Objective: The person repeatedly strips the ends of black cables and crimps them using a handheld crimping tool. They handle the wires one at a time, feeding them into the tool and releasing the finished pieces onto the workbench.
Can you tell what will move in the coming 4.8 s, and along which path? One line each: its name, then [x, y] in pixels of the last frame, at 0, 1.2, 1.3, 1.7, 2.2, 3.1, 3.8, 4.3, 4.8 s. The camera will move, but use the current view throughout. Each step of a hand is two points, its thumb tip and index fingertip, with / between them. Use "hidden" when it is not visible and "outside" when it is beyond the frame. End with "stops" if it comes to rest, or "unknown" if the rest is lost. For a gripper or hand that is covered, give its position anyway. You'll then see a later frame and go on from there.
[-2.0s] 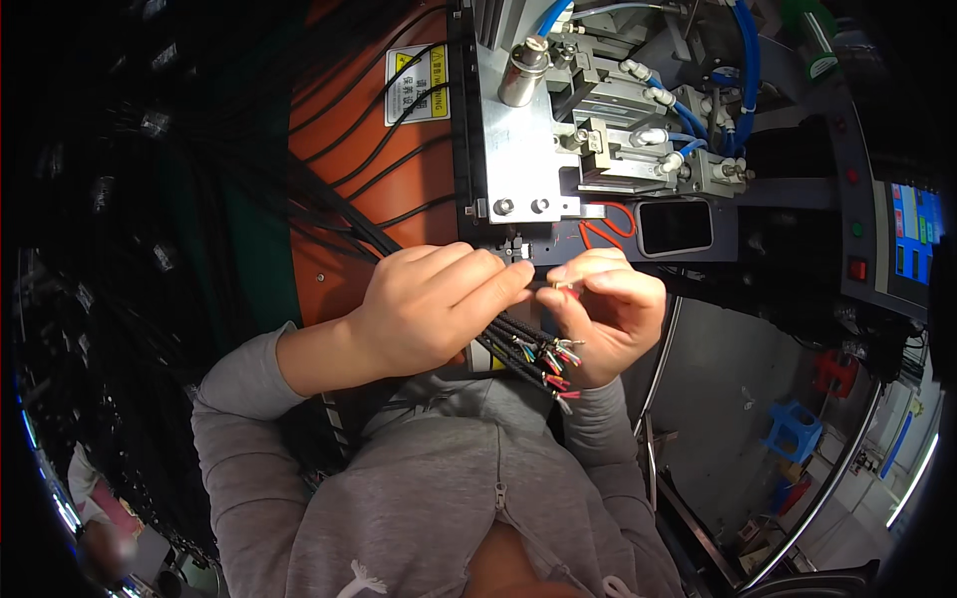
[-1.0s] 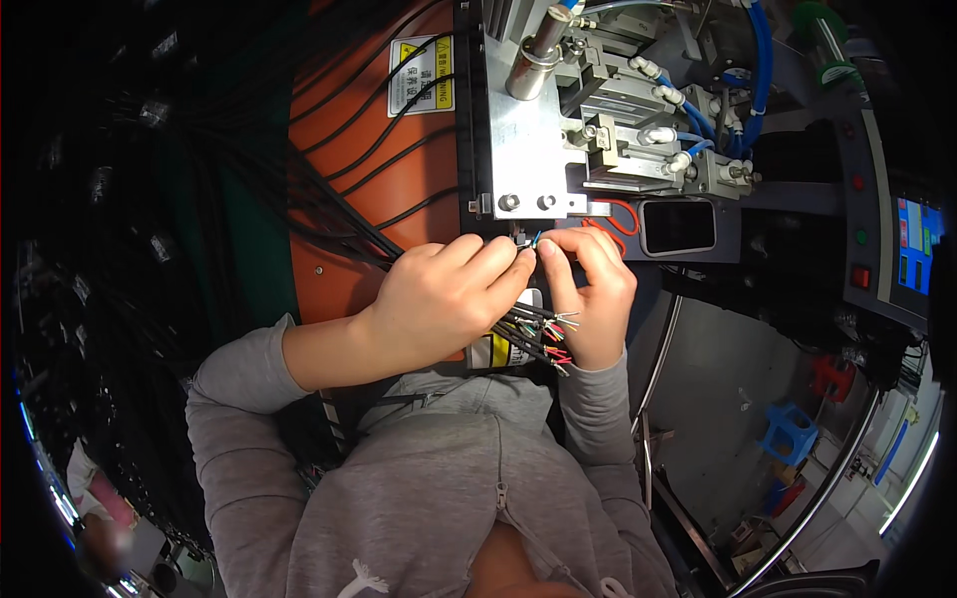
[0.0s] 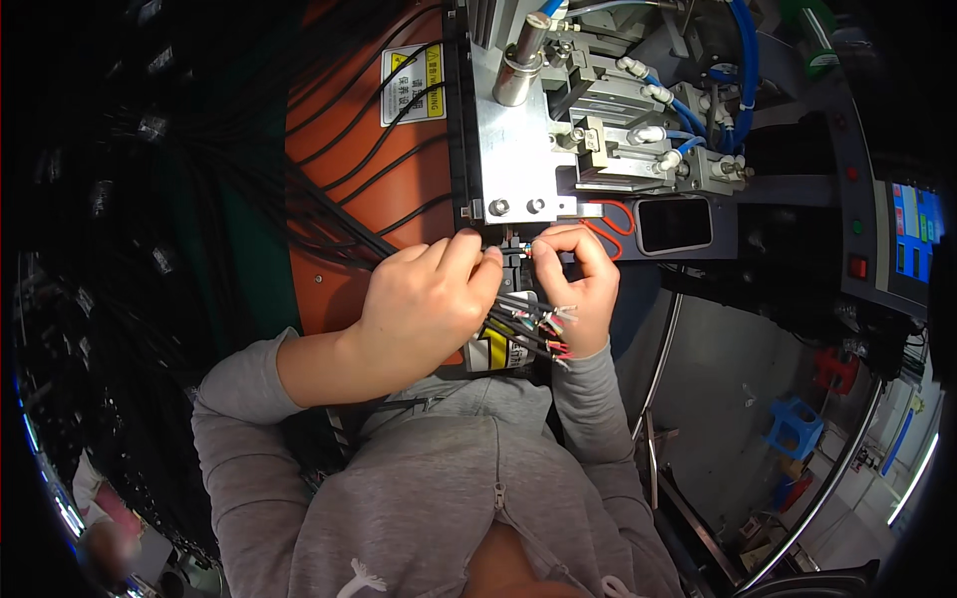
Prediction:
bundle of black cables: [508, 318] [500, 344] [500, 344] [510, 337] [513, 335] [504, 325] [494, 344] [507, 340] [517, 332]
black cable: hidden [529, 284] [527, 281] [523, 269] [520, 253] hidden hidden hidden hidden
black cable: hidden hidden hidden hidden hidden [527, 283] [517, 276] [520, 270] [521, 254]
left hand: [480, 273]/[493, 254] [513, 300]/[512, 275] [510, 296]/[505, 278] [493, 282]/[513, 272] [488, 276]/[517, 253] [493, 287]/[512, 247] [507, 297]/[494, 285] [489, 290]/[506, 275] [489, 278]/[518, 253]
right hand: [534, 246]/[544, 242] [524, 283]/[544, 267] [524, 278]/[543, 263] [534, 281]/[548, 279] [536, 255]/[542, 258] [547, 293]/[557, 275] [522, 275]/[539, 264] [530, 283]/[547, 280] [536, 255]/[544, 261]

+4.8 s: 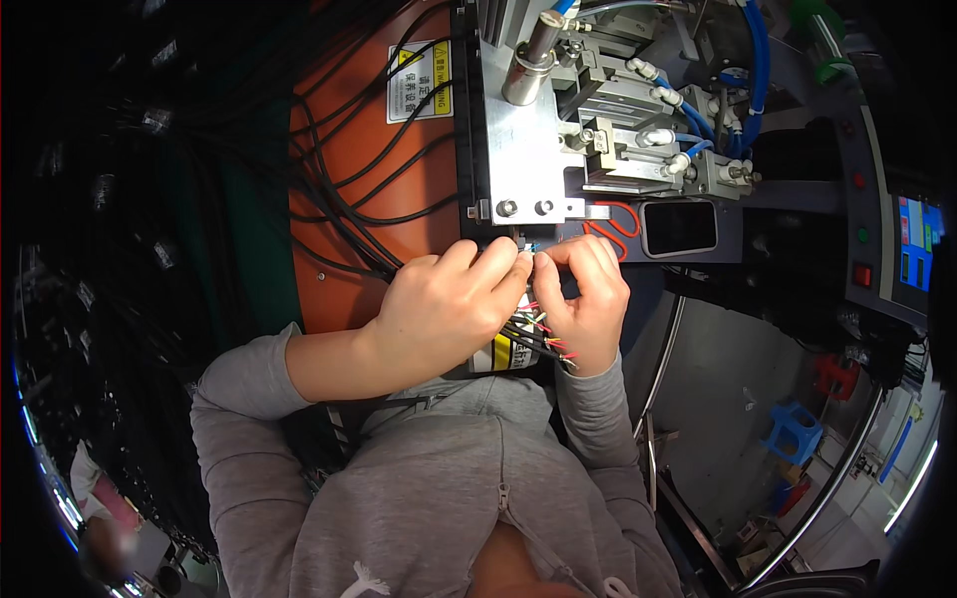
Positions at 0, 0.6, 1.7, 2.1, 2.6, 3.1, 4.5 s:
bundle of black cables: [522, 333] [516, 311] [495, 337] [502, 336] [516, 335] [519, 320] [494, 347]
black cable: hidden hidden [537, 281] [524, 264] [527, 251] [526, 250] hidden
left hand: [495, 278]/[525, 254] [493, 270]/[508, 252] [517, 292]/[515, 274] [494, 276]/[495, 270] [490, 281]/[523, 256] [495, 275]/[510, 255] [512, 297]/[496, 288]
right hand: [543, 256]/[551, 262] [539, 243]/[545, 244] [531, 284]/[546, 263] [534, 258]/[553, 259] [544, 253]/[550, 255] [537, 247]/[539, 246] [533, 275]/[552, 268]

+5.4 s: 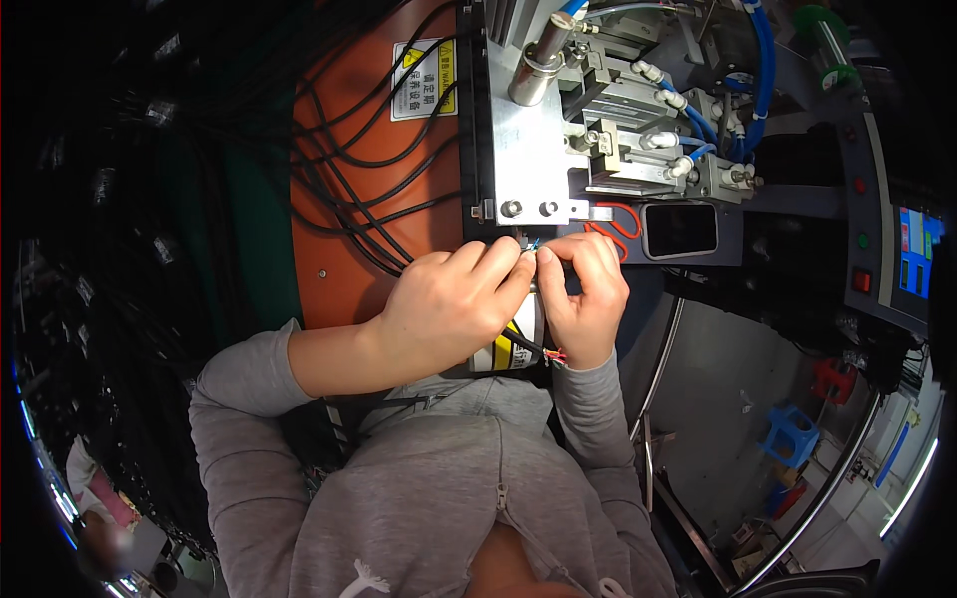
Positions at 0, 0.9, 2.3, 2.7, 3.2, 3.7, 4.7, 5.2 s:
bundle of black cables: [519, 338] [503, 325] hidden hidden hidden hidden hidden hidden
black cable: hidden [510, 306] [531, 272] [537, 265] [530, 249] [518, 251] hidden hidden
black cable: hidden hidden [521, 348] [529, 350] [528, 334] [519, 342] [538, 302] [525, 272]
left hand: [502, 280]/[528, 254] [469, 274]/[482, 249] [503, 286]/[511, 273] [498, 289]/[535, 265] [501, 274]/[527, 250] [478, 275]/[492, 256] [520, 315]/[524, 293] [496, 285]/[498, 283]
right hand: [544, 251]/[552, 257] [536, 318]/[540, 297] [544, 272]/[567, 274] [554, 264]/[560, 263] [543, 250]/[549, 256] [545, 249]/[552, 240] [541, 301]/[577, 278] [537, 274]/[557, 269]

